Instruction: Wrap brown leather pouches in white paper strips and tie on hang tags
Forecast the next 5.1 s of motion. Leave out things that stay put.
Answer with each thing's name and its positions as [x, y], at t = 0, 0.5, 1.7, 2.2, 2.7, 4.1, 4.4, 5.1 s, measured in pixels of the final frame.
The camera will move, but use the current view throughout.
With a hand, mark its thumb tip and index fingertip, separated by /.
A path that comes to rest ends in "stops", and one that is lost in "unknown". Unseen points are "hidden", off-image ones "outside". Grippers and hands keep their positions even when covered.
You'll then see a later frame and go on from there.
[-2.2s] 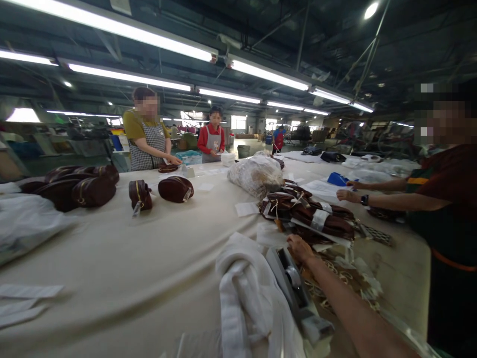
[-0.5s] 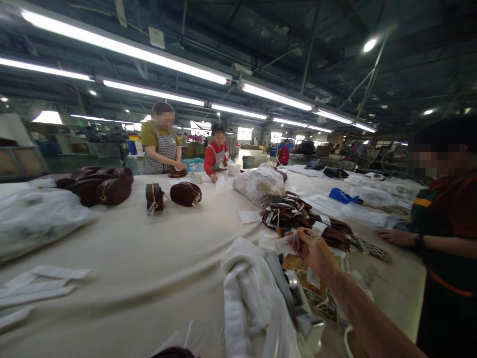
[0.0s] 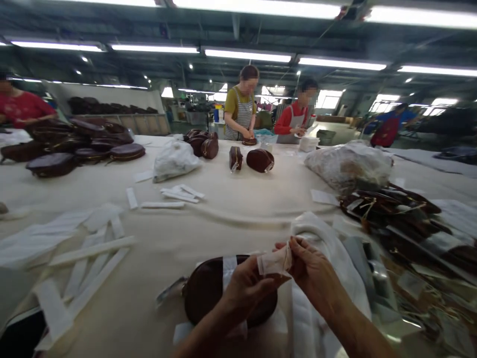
white hang tag with string: [274, 262] [245, 278] [248, 283] [243, 286] [240, 311] [186, 332] [189, 290] [187, 272]
wide white tissue band: [230, 272] [230, 272] [230, 272] [230, 272] [230, 272] [230, 272] [225, 267] [236, 304]
left hand: [281, 280]/[278, 263] [242, 294]/[241, 295] [215, 302]/[217, 312] [207, 314]/[209, 320] [203, 312]/[203, 313] [180, 339]/[188, 344] [167, 301]/[180, 285] [176, 294]/[184, 290]
right hand: [290, 239]/[288, 244] [256, 271]/[261, 258] [259, 292]/[260, 287] [255, 299]/[250, 289] [247, 315]/[240, 312] unknown

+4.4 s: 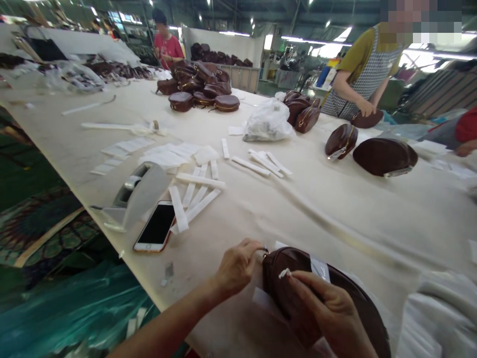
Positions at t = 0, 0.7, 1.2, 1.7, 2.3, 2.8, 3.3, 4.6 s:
brown oval leather pouch: [324, 303] [317, 294] [301, 293] [303, 291] [302, 286] [300, 286] [303, 286] [299, 286]
white hang tag with string: [285, 273] [270, 246] hidden hidden [249, 253] [251, 249] [256, 246] [259, 244]
wide white tissue band: [320, 271] [321, 317] [322, 306] [319, 301] [310, 297] [306, 295] [310, 296] [302, 281]
left hand: [254, 262]/[267, 256] [253, 255]/[260, 257] [256, 261]/[259, 258] [252, 256]/[259, 258] [235, 256]/[239, 265] [246, 250]/[249, 256] [255, 250]/[257, 242] [251, 243]/[248, 243]
right hand: [289, 282]/[283, 282] [282, 245]/[278, 251] [276, 248]/[274, 256] [269, 248]/[270, 256] [259, 254]/[260, 262] [259, 252]/[260, 259] [263, 251]/[262, 258] [273, 247]/[267, 242]

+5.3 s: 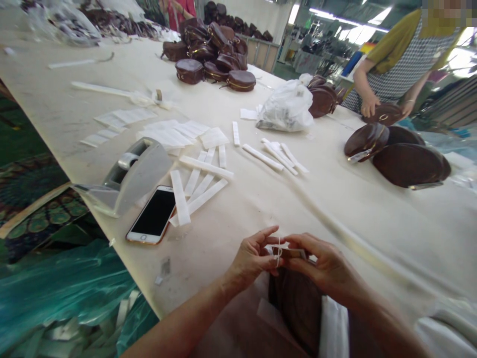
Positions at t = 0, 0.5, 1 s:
left hand: [285, 264]/[279, 229] [287, 270]/[283, 234] [284, 262]/[279, 239]
right hand: [291, 256]/[282, 246] [283, 252]/[280, 260] [293, 245]/[290, 247]

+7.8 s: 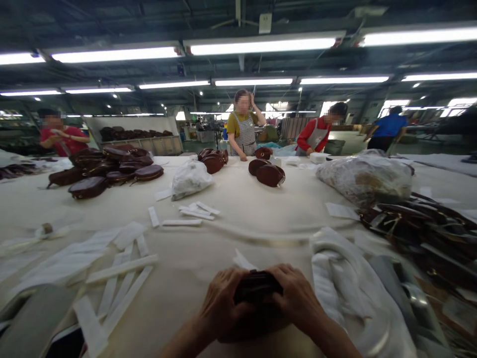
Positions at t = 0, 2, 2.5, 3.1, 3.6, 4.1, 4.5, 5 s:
brown oval leather pouch: [258, 298] [239, 314] [242, 315] [246, 316] [260, 318] [255, 315] [258, 317] [254, 311]
narrow white paper strip: [123, 268] [123, 268] [131, 263] [209, 252] [259, 308] [258, 305] [260, 306] [257, 300]
left hand: [247, 305]/[249, 282] [260, 315]/[255, 299] [141, 254]/[156, 242] [190, 258]/[193, 259] [251, 308]/[259, 300] [250, 314]/[258, 304] [252, 319]/[257, 304] [250, 310]/[254, 301]
right hand: [278, 293]/[264, 280] [266, 323]/[258, 298] unknown

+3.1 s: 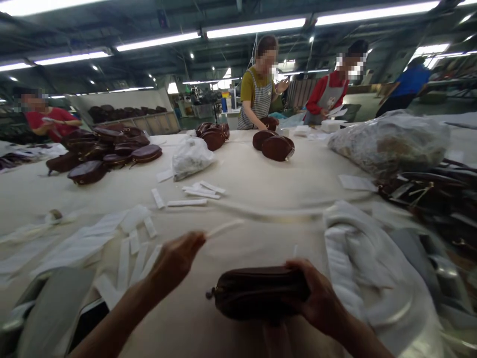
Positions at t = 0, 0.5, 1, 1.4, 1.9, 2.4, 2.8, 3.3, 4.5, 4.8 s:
brown oval leather pouch: [261, 292] [277, 297] [272, 294] [275, 295] [270, 289] [270, 289] [270, 287] [270, 286] [271, 284] [270, 283]
narrow white paper strip: [216, 232] [276, 286] [274, 284] [276, 284] [272, 278] [271, 280] [271, 279] [271, 280] [271, 278] [270, 276]
left hand: [197, 240]/[200, 240] [267, 287]/[275, 279] [267, 294]/[274, 284] [268, 296]/[272, 282] [265, 289]/[269, 279] [269, 291]/[269, 282] [267, 289]/[268, 281] [265, 287]/[267, 280] stops
right hand: [285, 291]/[287, 267] [291, 296]/[289, 278] [299, 284]/[294, 284] [304, 285]/[299, 291] [294, 334]/[277, 318] [282, 322]/[273, 318] [278, 316]/[270, 310] [278, 315]/[268, 304] [278, 313]/[267, 303] [279, 316]/[271, 306]

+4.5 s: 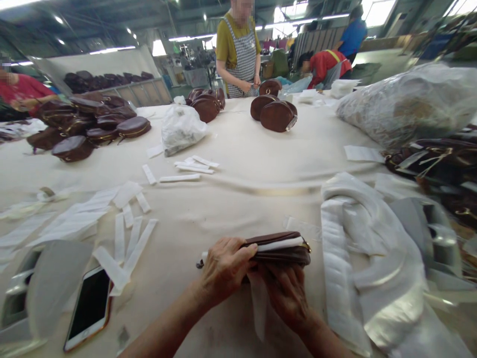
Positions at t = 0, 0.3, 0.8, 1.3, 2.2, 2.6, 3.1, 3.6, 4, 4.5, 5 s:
left hand: [253, 256]/[257, 250] [252, 254]/[256, 248] [252, 254]/[255, 247] [252, 252]/[256, 246] [253, 254]/[256, 248] [253, 253]/[256, 248] [254, 253]/[256, 248] [254, 257]/[259, 251] [255, 261]/[256, 244] [264, 260]/[257, 237] [260, 258]/[254, 233]
right hand: [267, 278]/[257, 269] [268, 279]/[260, 272] [272, 282]/[259, 274] [263, 276]/[257, 269] [270, 276]/[260, 272] [267, 277]/[256, 270] [271, 283]/[263, 277] [279, 269]/[271, 257] [272, 262]/[270, 248] [277, 257]/[270, 248] [290, 250]/[280, 239]

